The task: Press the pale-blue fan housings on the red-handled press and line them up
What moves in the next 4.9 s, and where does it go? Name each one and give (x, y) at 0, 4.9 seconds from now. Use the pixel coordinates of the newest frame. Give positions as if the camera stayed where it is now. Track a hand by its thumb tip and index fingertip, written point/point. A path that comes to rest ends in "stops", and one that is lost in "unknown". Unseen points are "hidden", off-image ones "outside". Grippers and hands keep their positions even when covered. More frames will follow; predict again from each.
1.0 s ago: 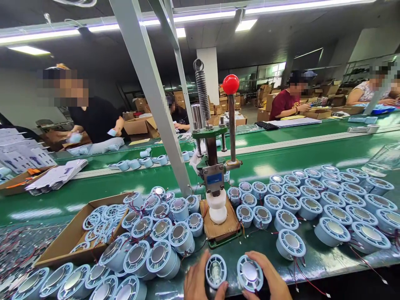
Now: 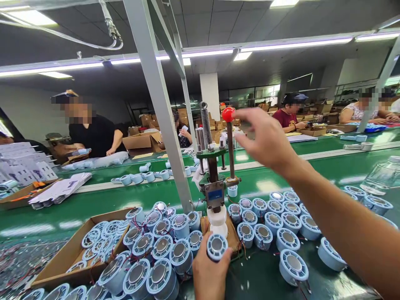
pale-blue fan housing with metal disc: (217, 247) (301, 266)
right hand: (235, 141)/(228, 126) outside/(233, 271)

